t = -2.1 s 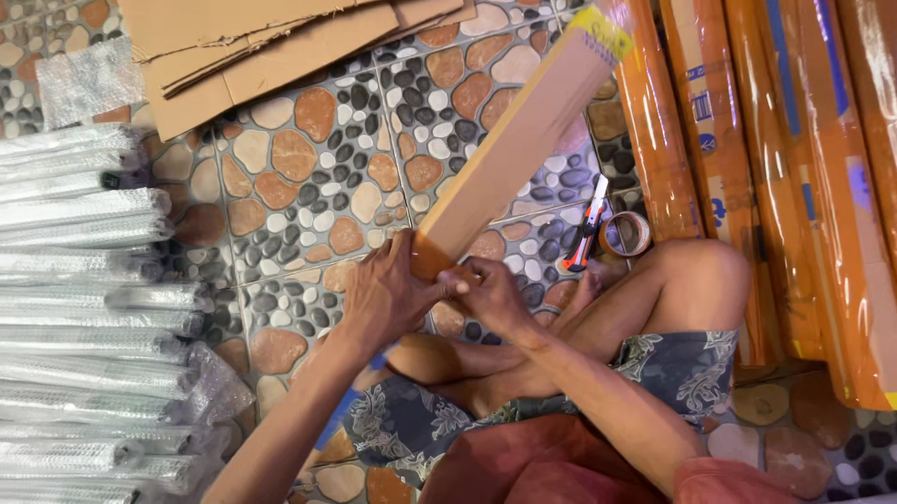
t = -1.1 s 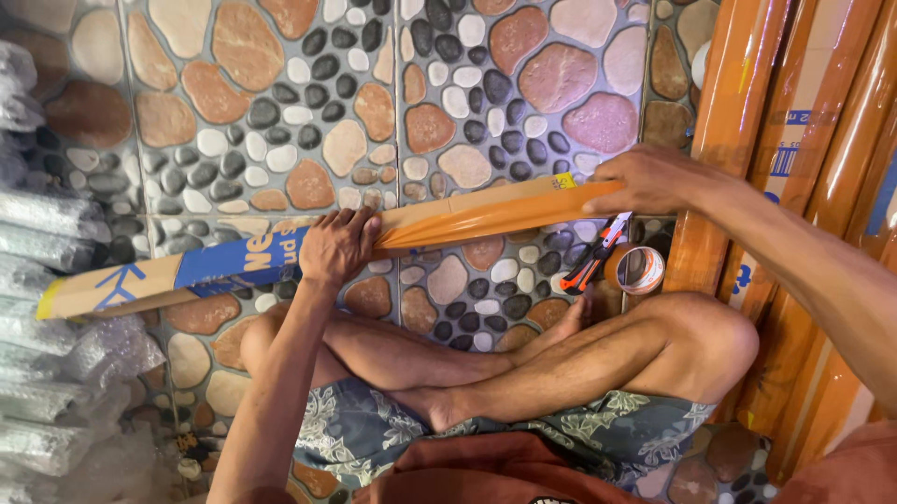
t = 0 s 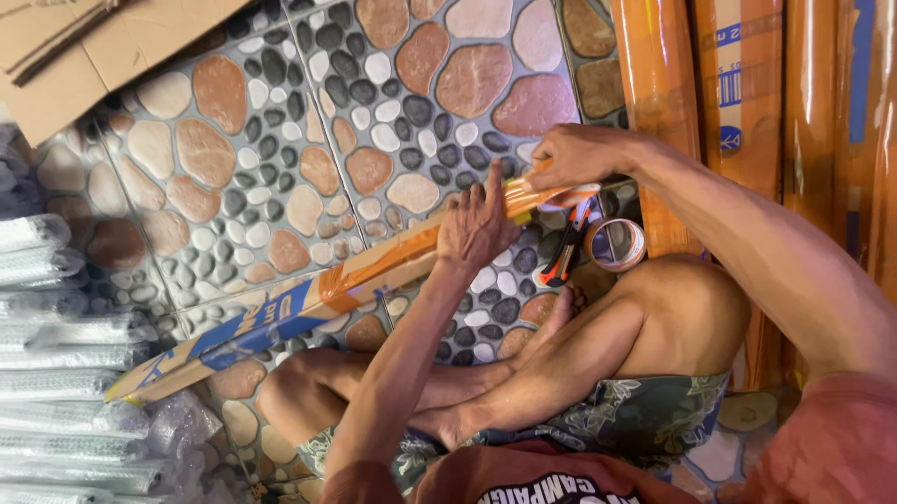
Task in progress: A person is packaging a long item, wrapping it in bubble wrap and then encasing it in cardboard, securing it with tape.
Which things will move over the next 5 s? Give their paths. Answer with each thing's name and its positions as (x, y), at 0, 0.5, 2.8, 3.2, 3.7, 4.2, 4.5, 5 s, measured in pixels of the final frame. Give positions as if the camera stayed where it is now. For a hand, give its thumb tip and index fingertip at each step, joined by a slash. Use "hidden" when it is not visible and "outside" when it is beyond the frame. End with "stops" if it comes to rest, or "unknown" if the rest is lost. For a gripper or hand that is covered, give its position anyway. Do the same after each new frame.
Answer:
long cardboard package with blue print: (334, 290) (328, 331) (456, 226) (419, 262) (389, 277) stops
nearly used-up tape roll with white core: (568, 189) (458, 293) (175, 384) (223, 438) outside stops
orange and black utility knife: (568, 245) (568, 245) (568, 245) (568, 245) (567, 238) (591, 250) (571, 275) (591, 256)
left hand: (518, 232)/(498, 167) (617, 344)/(552, 157) (144, 408)/(121, 426) (283, 350)/(251, 345) (464, 262)/(450, 256) (554, 237)/(522, 216) (564, 181)/(541, 204) (542, 209)/(536, 206)
right hand: (529, 198)/(562, 191) (476, 324)/(490, 301) (581, 170)/(568, 142) (597, 200)/(578, 142) (559, 237)/(592, 212) (582, 245)/(599, 230) (558, 255)/(561, 230) (578, 244)/(584, 236)

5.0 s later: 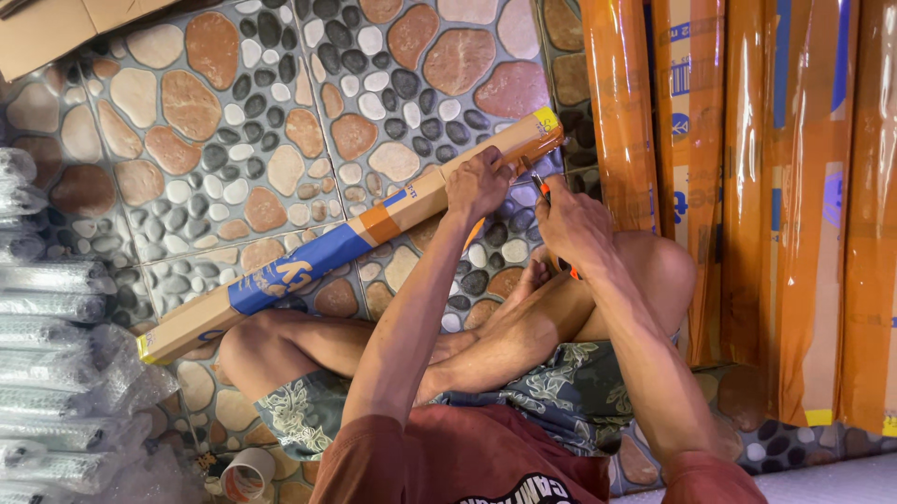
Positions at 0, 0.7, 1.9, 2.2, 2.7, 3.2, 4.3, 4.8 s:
nearly used-up tape roll with white core: (249, 476) (249, 476) (360, 366) (374, 398) (369, 376) (341, 367) (467, 57) outside
orange and black utility knife: (552, 217) (499, 227) stops
left hand: (510, 176)/(505, 174) (184, 397)/(171, 399) (304, 379)/(341, 361) (337, 393)/(356, 409) (332, 343)/(362, 352) (308, 325)/(318, 367) (367, 260)/(358, 264) (420, 272)/(391, 273)
right hand: (541, 208)/(548, 203) (469, 211)/(473, 203) (343, 462)/(322, 387) (344, 476)/(323, 406) (328, 442)/(330, 376) (319, 422)/(328, 346) (461, 103)/(470, 56) unknown

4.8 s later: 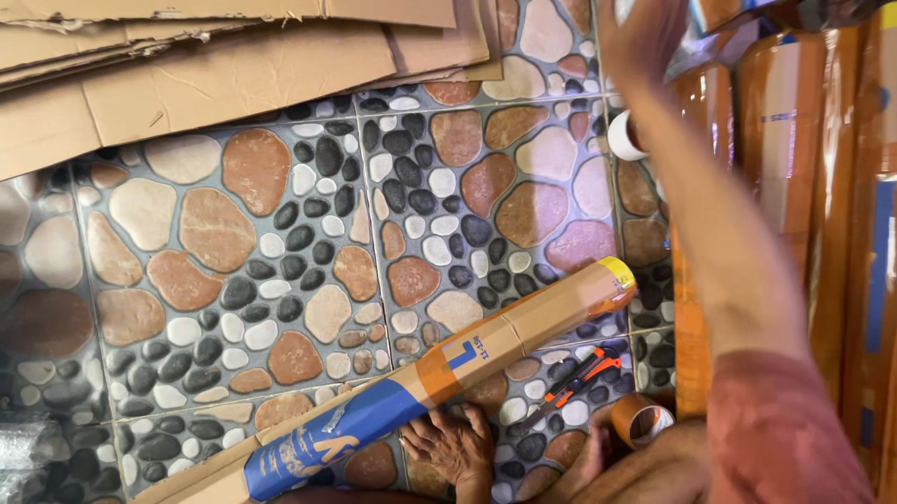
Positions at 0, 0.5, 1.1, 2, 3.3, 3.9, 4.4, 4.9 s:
wrapped stack of brown tape rolls: hidden (589, 15) outside outside outside outside stops
left hand: (466, 412)/(433, 412) (470, 405)/(432, 404) outside outside outside outside outside outside

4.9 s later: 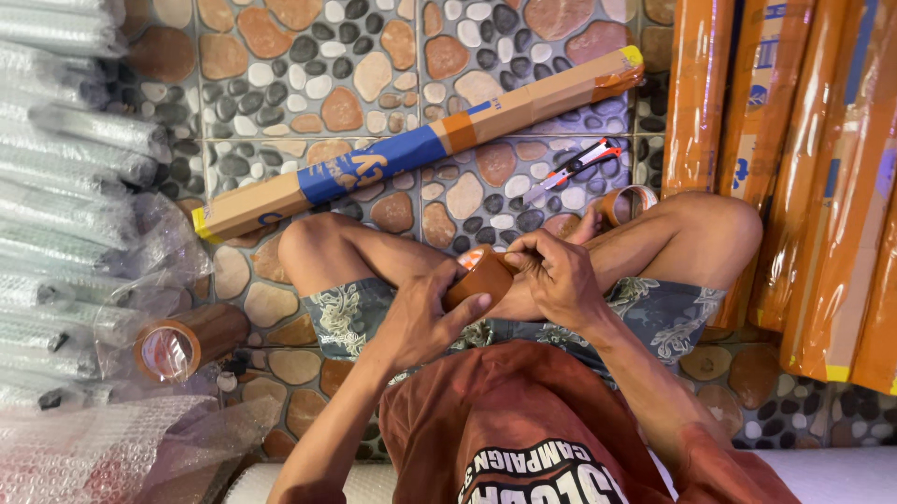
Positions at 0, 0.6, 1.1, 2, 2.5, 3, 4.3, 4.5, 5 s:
long cardboard package with blue print: (432, 141) (432, 141) (432, 141) (433, 138) (431, 109) (441, 137) (421, 175) (418, 169) (449, 169)
full brown tape roll: (479, 281) (199, 270) (188, 259) (182, 253) (89, 258) (224, 368) (214, 319) (211, 307) (161, 321)
left hand: (490, 317)/(471, 297) (246, 284)/(224, 262) (225, 256)/(192, 259) (223, 257)/(205, 253) (161, 261)/(153, 264) (256, 344)/(249, 355) (281, 275)/(227, 332) (272, 265)/(227, 309) (288, 276)/(264, 311)
right hand: (509, 264)/(510, 263) (675, 91)/(674, 95) (653, 67)/(652, 67) (655, 60)/(652, 46) (635, 12)/(633, 28) unknown

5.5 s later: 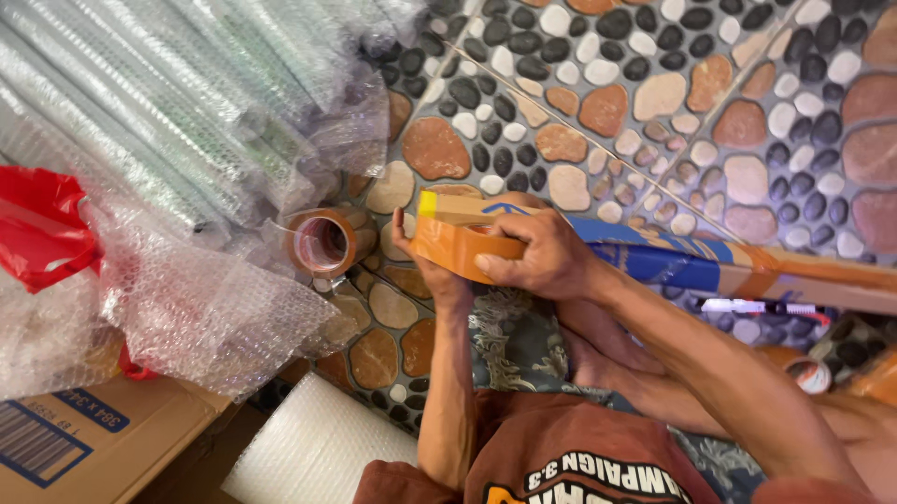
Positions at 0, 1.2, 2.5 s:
long cardboard package with blue print: (722, 266) (554, 176) (866, 244)
full brown tape roll: (476, 252) (828, 267) outside
left hand: (451, 243)/(393, 227) (255, 99)/(249, 117) outside
right hand: (483, 264)/(496, 257) (778, 259)/(811, 277) outside

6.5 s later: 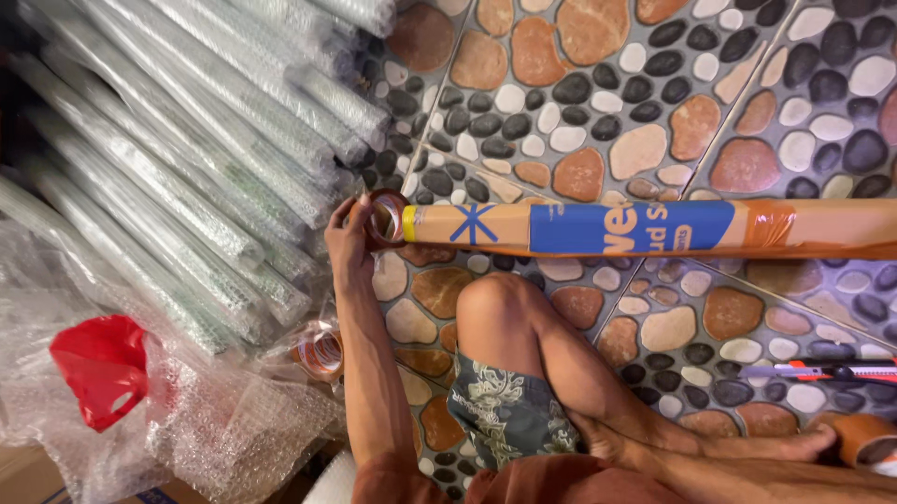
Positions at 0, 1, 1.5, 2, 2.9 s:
long cardboard package with blue print: (729, 228) (692, 236) (700, 247) (661, 249) (710, 252)
full brown tape roll: (383, 218) (375, 204) (396, 232) (420, 220) (386, 218)
left hand: (365, 201)/(352, 204) (358, 195)/(370, 194) (409, 227)/(411, 220) (452, 264)/(426, 260) (447, 246)/(426, 232)
right hand: (811, 215)/(809, 188) (482, 254)/(460, 206) (473, 251)/(477, 214) (440, 260)/(442, 214) (389, 258)/(423, 246)

